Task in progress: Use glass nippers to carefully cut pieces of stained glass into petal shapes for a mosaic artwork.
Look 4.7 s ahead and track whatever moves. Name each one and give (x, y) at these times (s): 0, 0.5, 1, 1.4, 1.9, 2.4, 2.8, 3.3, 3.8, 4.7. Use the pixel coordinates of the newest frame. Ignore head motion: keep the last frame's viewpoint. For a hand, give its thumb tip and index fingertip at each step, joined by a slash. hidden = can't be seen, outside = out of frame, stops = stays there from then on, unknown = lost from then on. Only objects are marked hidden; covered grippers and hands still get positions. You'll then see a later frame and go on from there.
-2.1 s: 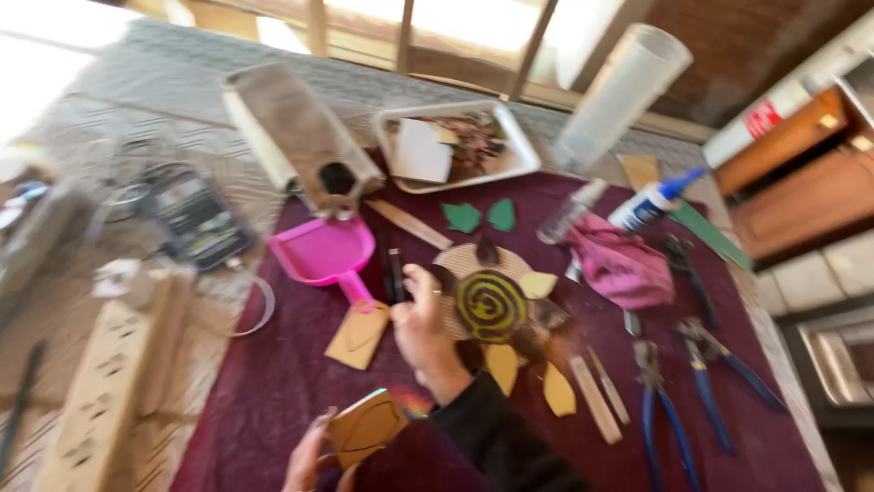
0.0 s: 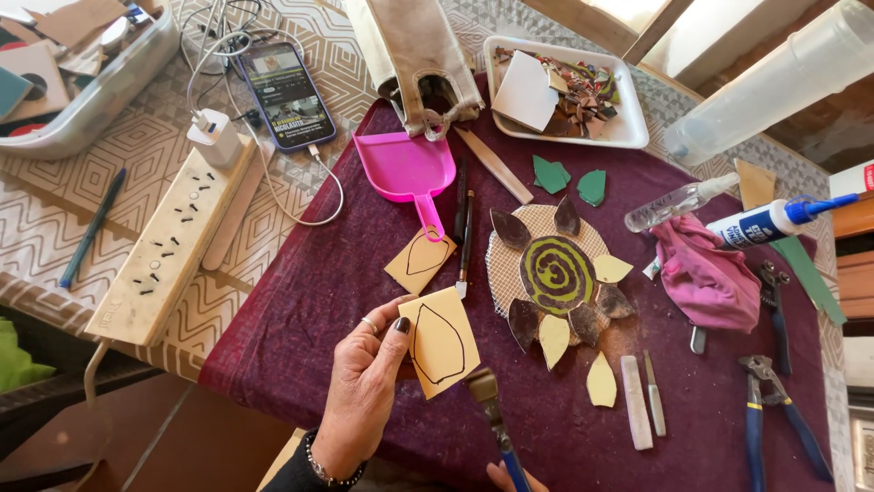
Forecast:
blue-handled glass pliers: hidden (495, 423) (492, 416) (501, 444) (502, 442) (480, 420) (482, 418) (503, 424) (489, 417) (498, 423)
yellow tile with petal outline: (438, 342) (451, 347) (451, 353) (457, 372) (456, 368) (437, 350) (431, 341) (444, 363) (447, 380) (453, 387)
left hand: (403, 321)/(417, 299) (415, 329)/(430, 309) (415, 341)/(427, 316) (422, 362)/(429, 335) (421, 359)/(427, 332) (415, 336)/(422, 319) (405, 329)/(410, 310) (414, 337)/(424, 320) (423, 355)/(431, 337) (429, 367)/(433, 345)

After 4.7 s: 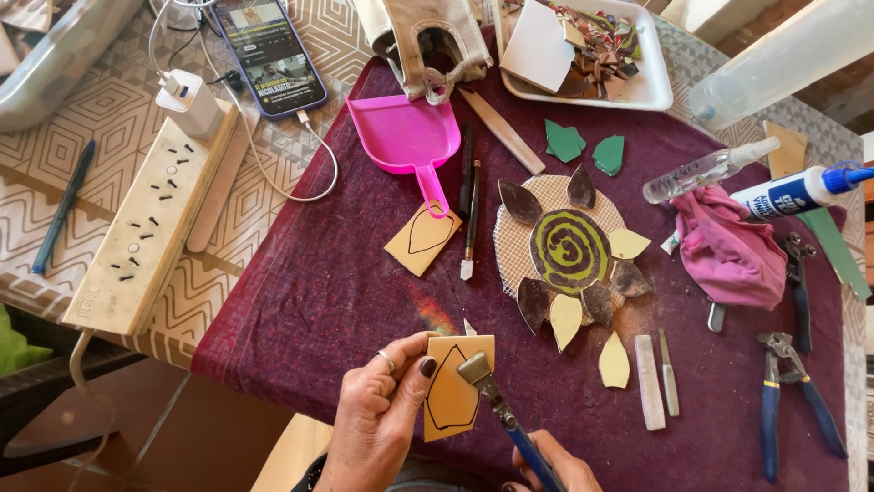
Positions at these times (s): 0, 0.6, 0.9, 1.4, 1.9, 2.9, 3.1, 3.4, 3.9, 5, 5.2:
blue-handled glass pliers: (501, 410) (484, 392) (501, 385) (528, 377) (520, 393) (488, 413) (489, 409) (487, 408) (493, 413) (485, 396) (488, 395)
yellow tile with petal outline: (455, 387) (434, 363) (427, 341) (432, 372) (418, 364) (410, 357) (414, 365) (413, 365) (419, 370) (401, 319) (402, 325)
left hand: (429, 365)/(433, 340) (413, 337)/(421, 319) (408, 342)/(412, 298) (433, 422)/(430, 413) (413, 360)/(415, 320) (403, 350)/(396, 299) (414, 357)/(408, 305) (415, 359)/(408, 304) (424, 367)/(410, 304) (391, 328)/(379, 302) (389, 327)/(381, 294)
right hand: (509, 478)/(519, 457) (520, 450)/(484, 431) (545, 467)/(492, 442) (556, 460)/(509, 420) (540, 483)/(529, 433) (518, 479)/(507, 418) (522, 475)/(508, 414) (526, 473)/(514, 421) (514, 474)/(517, 443) (515, 450)/(490, 431) (529, 459)/(491, 441)

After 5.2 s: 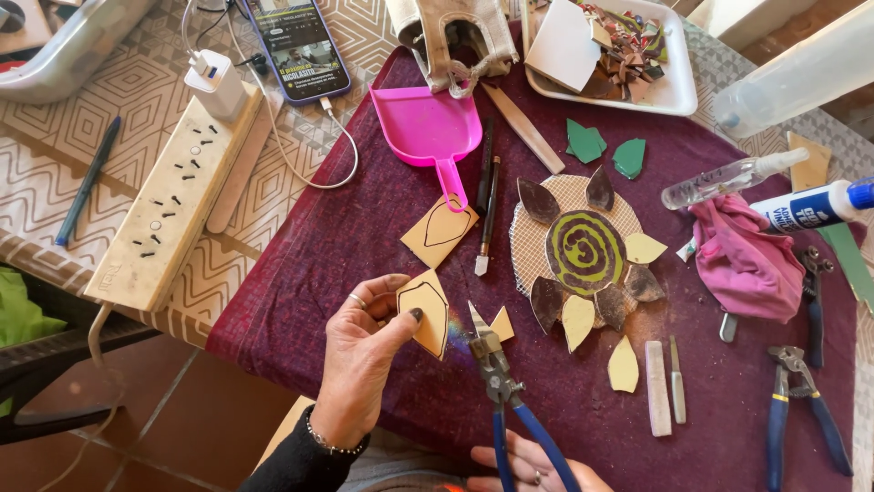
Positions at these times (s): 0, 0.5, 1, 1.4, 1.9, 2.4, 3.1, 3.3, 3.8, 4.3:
yellow tile with petal outline: (425, 312) (450, 348) (454, 353) (456, 357) (459, 358) (440, 342) (438, 341) (442, 342) (439, 354) (440, 362)
left hand: (412, 313)/(405, 280) (440, 343)/(438, 306) (445, 350)/(440, 315) (446, 355)/(442, 320) (449, 358)/(443, 322) (433, 336)/(430, 304) (430, 332)/(428, 308) (437, 340)/(438, 313) (441, 351)/(447, 322) (447, 361)/(452, 332)
right hand: (539, 454)/(500, 435) (513, 473)/(517, 398) outside/(532, 395) (519, 453)/(516, 418) (509, 468)/(522, 443) (526, 438)/(501, 406) (534, 460)/(526, 411) (528, 466)/(524, 409) (512, 476)/(519, 399) (506, 452)/(512, 443)

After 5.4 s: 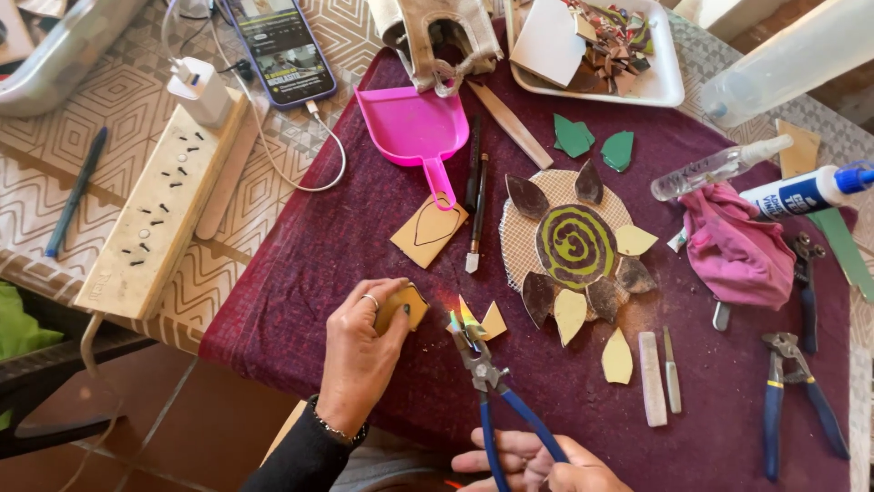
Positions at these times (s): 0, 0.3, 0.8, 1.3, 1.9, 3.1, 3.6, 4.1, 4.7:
blue-handled glass pliers: (488, 377) (596, 347) (611, 338) (573, 336) (575, 351) (606, 359) (586, 357) (624, 368) (632, 381)
small yellow tile offcuts: (482, 321) (482, 321) (481, 303) (485, 305) hidden hidden hidden hidden hidden
left hand: (404, 310)/(407, 284) (441, 329)/(462, 295) (506, 354)/(519, 334) (495, 365)/(516, 342) (558, 285)/(577, 288) (503, 256)/(511, 258) (570, 193)/(588, 193) (562, 135)/(590, 120) (413, 262)/(402, 233)
right hand: (550, 465)/(482, 432) (605, 454)/(582, 380) (599, 404)/(579, 359) (557, 369)/(534, 359) (568, 406)/(549, 371) (567, 433)/(572, 375) (579, 414)/(556, 374) (588, 440)/(594, 380) (588, 431)/(585, 390)

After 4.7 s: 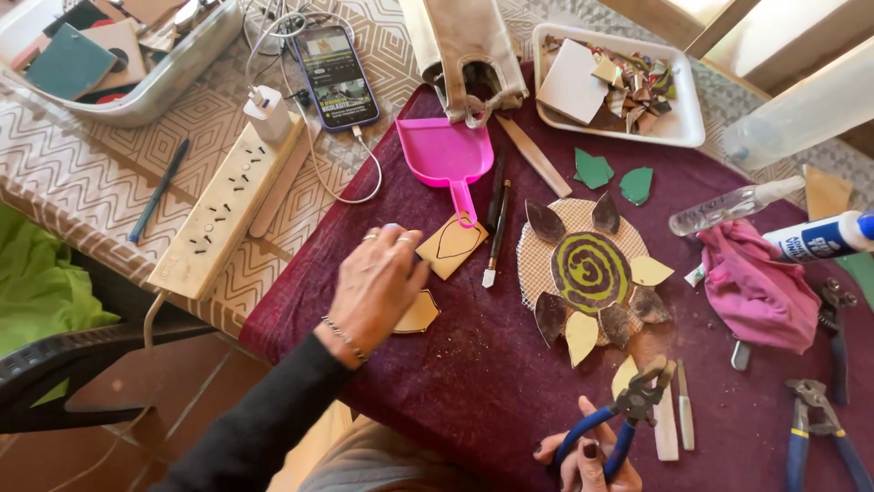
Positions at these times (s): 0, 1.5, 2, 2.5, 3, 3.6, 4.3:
blue-handled glass pliers: (634, 402) (634, 400) (632, 401) (609, 404) (553, 409) (544, 415) (539, 400)
yellow tile with petal outline: (452, 245) (506, 311) (508, 316) (509, 322) (512, 340) (503, 335) (509, 348)
left hand: (424, 261)/(417, 235) (488, 325)/(483, 264) (469, 296)/(470, 280) (498, 337)/(499, 315) (489, 333)/(501, 308) (485, 332)/(495, 306) (492, 348)/(500, 325)
right hand: (586, 447)/(588, 409) (593, 445)/(587, 406) (592, 446)/(586, 408) (595, 465)/(586, 426) (563, 489)/(552, 447) (553, 477)/(554, 429) (554, 449)/(558, 411)

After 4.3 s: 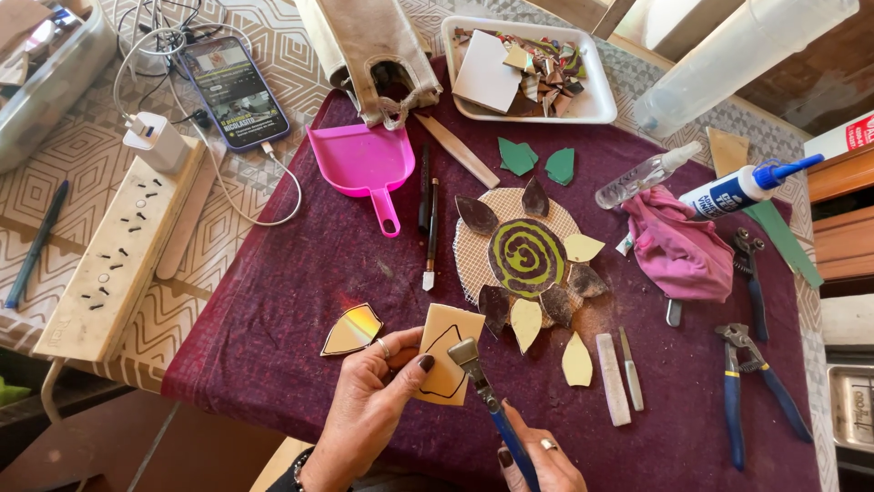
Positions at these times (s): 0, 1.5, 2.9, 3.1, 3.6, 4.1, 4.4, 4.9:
blue-handled glass pliers: (489, 396) (454, 393) (480, 408) (479, 408) (484, 413) (486, 419) (473, 408) (455, 390)
yellow tile with petal outline: (445, 355) (384, 328) (421, 349) (421, 350) (423, 356) (424, 358) (413, 348) (403, 329)
left hand: (427, 360)/(434, 333) (382, 354)/(367, 294) (395, 353)/(396, 321) (395, 354)/(396, 321) (395, 363)/(395, 326) (399, 369)/(398, 332) (397, 350)/(394, 319) (390, 323)/(395, 302)
right hand: (508, 442)/(509, 402) (502, 466)/(470, 435) (500, 471)/(488, 415) (501, 472)/(489, 417) (487, 460)/(493, 431) (474, 488)/(494, 462) (487, 466)/(476, 440) (484, 445)/(466, 413)

